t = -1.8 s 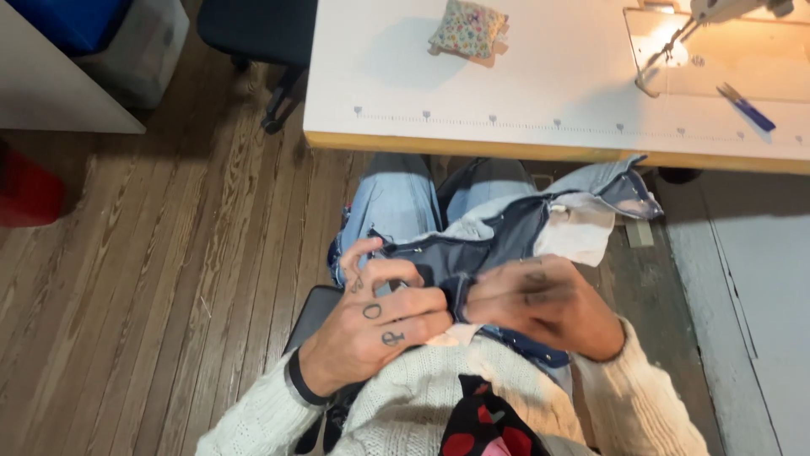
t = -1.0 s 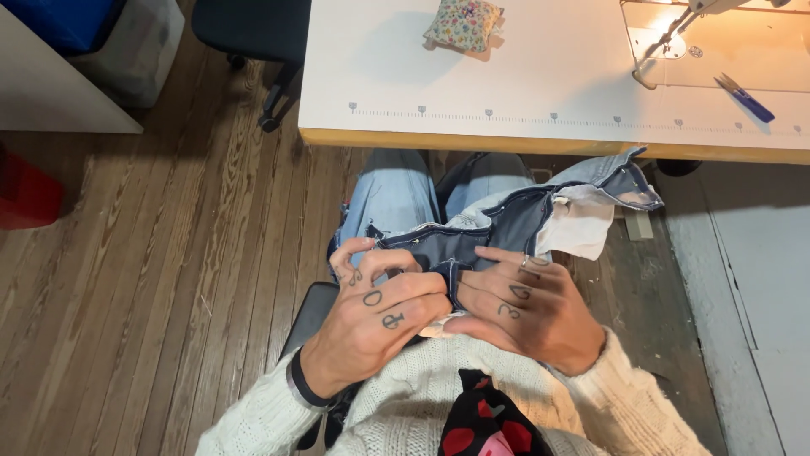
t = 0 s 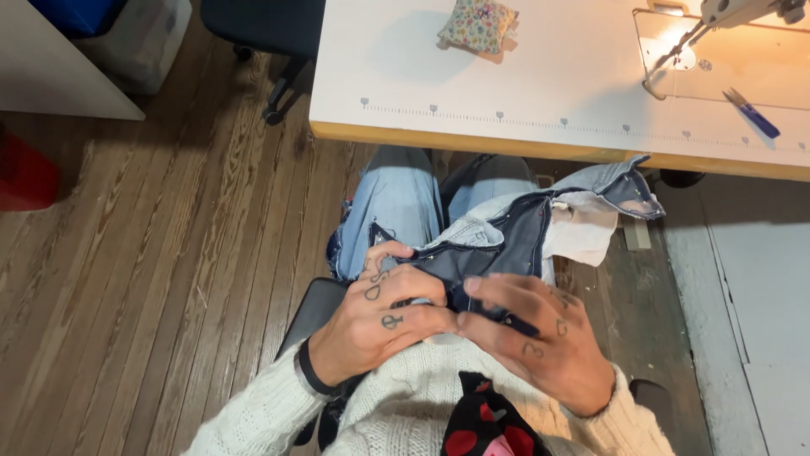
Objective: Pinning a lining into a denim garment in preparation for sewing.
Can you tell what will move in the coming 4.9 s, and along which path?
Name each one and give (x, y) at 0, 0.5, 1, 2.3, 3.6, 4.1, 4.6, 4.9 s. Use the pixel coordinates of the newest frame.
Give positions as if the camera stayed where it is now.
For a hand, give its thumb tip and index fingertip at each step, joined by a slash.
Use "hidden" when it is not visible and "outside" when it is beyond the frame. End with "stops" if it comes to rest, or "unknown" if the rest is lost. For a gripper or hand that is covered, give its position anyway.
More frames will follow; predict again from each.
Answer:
denim garment with dark lining: (496, 251) (498, 256) (534, 287) (490, 307) (498, 282) (497, 271) (510, 291) (519, 311)
left hand: (447, 324)/(453, 328) (445, 306)/(450, 305) (487, 304)/(508, 253) (443, 307)/(440, 283) (496, 290)/(500, 275) (479, 296)/(489, 285) (500, 298)/(507, 292) (501, 333)/(503, 324)
right hand: (463, 328)/(460, 316) (507, 310)/(505, 307) (567, 294)/(594, 285) (524, 301)/(536, 292) (621, 116)/(627, 110) (604, 78)/(607, 87) (531, 302)/(531, 276) (541, 322)/(545, 309)

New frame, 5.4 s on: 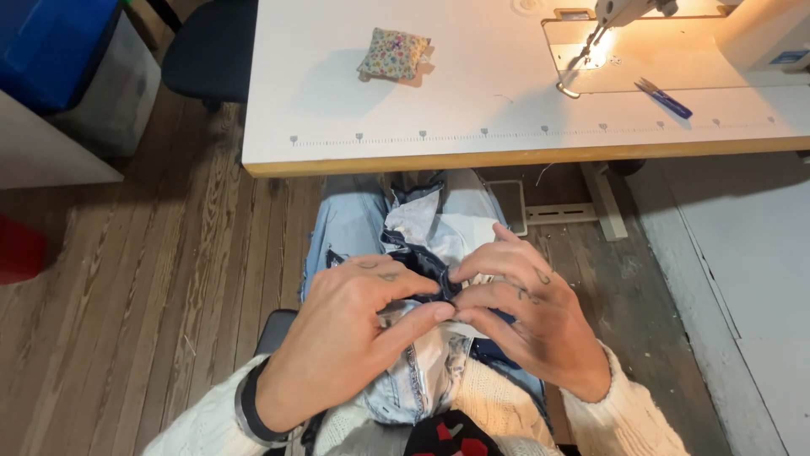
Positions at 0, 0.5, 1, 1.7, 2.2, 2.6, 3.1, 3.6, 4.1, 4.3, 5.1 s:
denim garment with dark lining: (430, 301) (439, 299) (444, 297) (429, 301) (412, 295) (421, 289) (423, 286) (428, 291) (435, 289) (439, 291) (445, 301)
left hand: (445, 309)/(432, 300) (419, 318)/(420, 310) (441, 330)/(448, 324) (408, 345)/(405, 331) (374, 296)/(367, 284) (374, 305)/(362, 293) (382, 312)/(377, 303) (382, 320)/(380, 310) (387, 306)/(380, 299) (392, 316)/(383, 312) (403, 345)/(401, 333)
right hand: (456, 318)/(461, 309) (460, 315)/(470, 313) (458, 319)/(469, 310) (440, 321)/(441, 303) (475, 284)/(485, 259) (487, 297)/(505, 276) (490, 285)/(508, 270) (477, 322)/(476, 289) (511, 339)/(515, 325) (508, 353)/(532, 336) (521, 397)/(541, 349)

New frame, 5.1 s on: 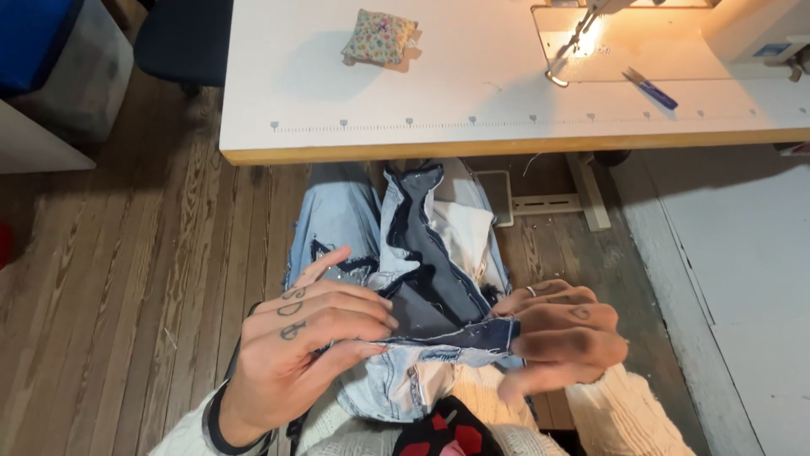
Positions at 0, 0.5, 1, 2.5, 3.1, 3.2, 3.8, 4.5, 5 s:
denim garment with dark lining: (430, 304) (426, 308) (430, 312) (436, 303) (430, 304) (432, 304) (425, 304) (421, 300) (404, 302)
left hand: (387, 350)/(384, 338) (383, 364)/(384, 351) (379, 365)/(377, 356) (385, 371)/(377, 361) (376, 361)/(371, 350) (376, 362)/(371, 351) (379, 355)/(377, 348) (364, 331)/(360, 326) (359, 335)/(359, 270)
right hand: (507, 401)/(528, 353) (459, 345)/(470, 323) (475, 372)/(496, 352) (495, 390)/(516, 363) (500, 398)/(500, 361) (477, 397)/(500, 358) (485, 360)/(490, 335) (469, 344)/(495, 331) (417, 357)/(439, 332)

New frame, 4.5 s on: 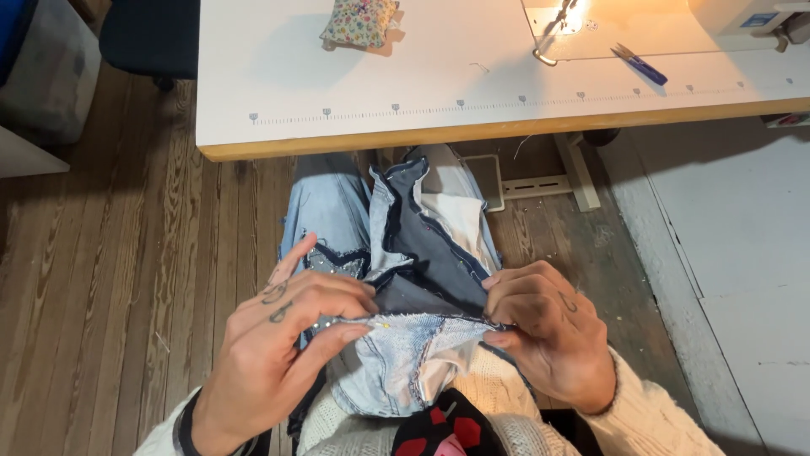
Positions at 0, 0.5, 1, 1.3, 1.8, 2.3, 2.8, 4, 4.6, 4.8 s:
denim garment with dark lining: (424, 298) (405, 299) (419, 286) (421, 280) (405, 290) (415, 294) (401, 282) (398, 282) (393, 278) (389, 286)
left hand: (366, 332)/(362, 327) (362, 338)/(358, 270) (413, 349)/(403, 334) (420, 347)/(432, 322) (381, 357)/(382, 348) (362, 306)/(363, 322) (374, 338)/(373, 358) (373, 360)/(369, 384) (367, 350)/(351, 357) (364, 360)/(348, 348)
right hand: (475, 340)/(501, 326) (422, 355)/(443, 329) (420, 360)/(450, 337) (429, 358)/(453, 332) (438, 307)/(421, 298) (473, 338)/(456, 314) (403, 358)/(393, 355) (396, 399)/(387, 387) (401, 364)/(392, 352) (399, 347)/(401, 343)

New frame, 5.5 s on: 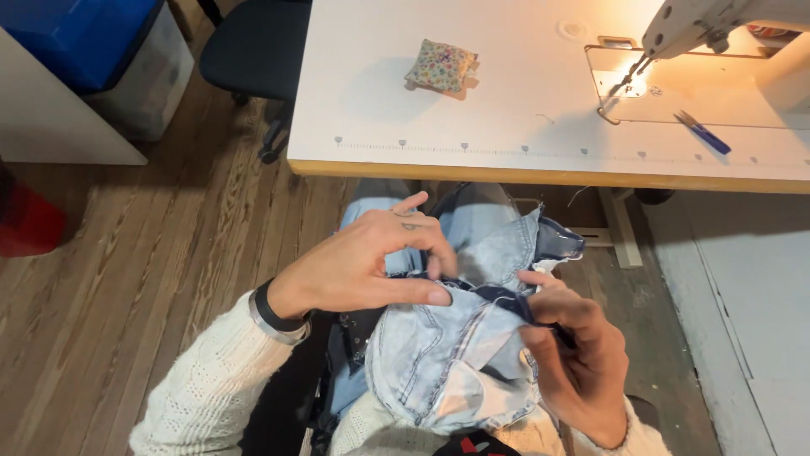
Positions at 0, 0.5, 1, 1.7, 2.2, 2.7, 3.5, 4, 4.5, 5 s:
denim garment with dark lining: (466, 319) (500, 310) (491, 312) (492, 313) (479, 331) (492, 315) (481, 299) (476, 298) (498, 308) (525, 322)
left hand: (444, 302)/(437, 287) (470, 303)/(465, 287) (426, 283)/(411, 276) (488, 315)/(469, 304) (411, 430)/(449, 428) (445, 411)/(464, 418) (454, 301)/(458, 271) (420, 289)/(435, 248) (509, 366)/(516, 245) (519, 334)/(505, 319)
right hand: (521, 327)/(530, 320) (572, 323)/(596, 321) (536, 299)/(552, 290) (496, 321)/(508, 280) (534, 409)/(528, 417) (545, 399)/(568, 405) (546, 291)/(548, 274) (547, 293)/(549, 293) (515, 322)/(527, 321) (536, 331)/(538, 318)

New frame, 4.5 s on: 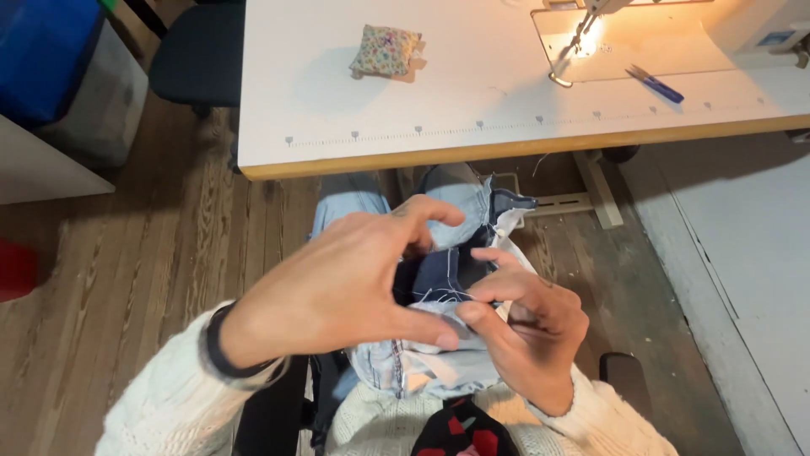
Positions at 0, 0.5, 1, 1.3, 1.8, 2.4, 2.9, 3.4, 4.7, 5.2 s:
denim garment with dark lining: (443, 294) (468, 305) (453, 311) (453, 308) (459, 284) (457, 275) (453, 278) (443, 290) (460, 274) (459, 277)
sewing pin: hidden hidden hidden hidden hidden (506, 87) (490, 161) (463, 293) (424, 288) hidden
left hand: (450, 349)/(453, 230) (458, 317)/(446, 304) (465, 319)/(454, 304) (454, 299)/(446, 293) (422, 306)/(414, 306) (432, 293)/(425, 293) (422, 280)/(413, 278) (424, 291)/(413, 289) (415, 282)/(402, 276) (412, 291)/(418, 255)
right hand: (460, 305)/(472, 303) (483, 312)/(484, 298) (486, 299)/(487, 290) (479, 292)/(479, 289) (572, 100)/(576, 93) (512, 80)/(516, 85) (518, 246)/(523, 221) (469, 306)/(467, 299) (430, 290)/(439, 280) (436, 276)/(441, 268)

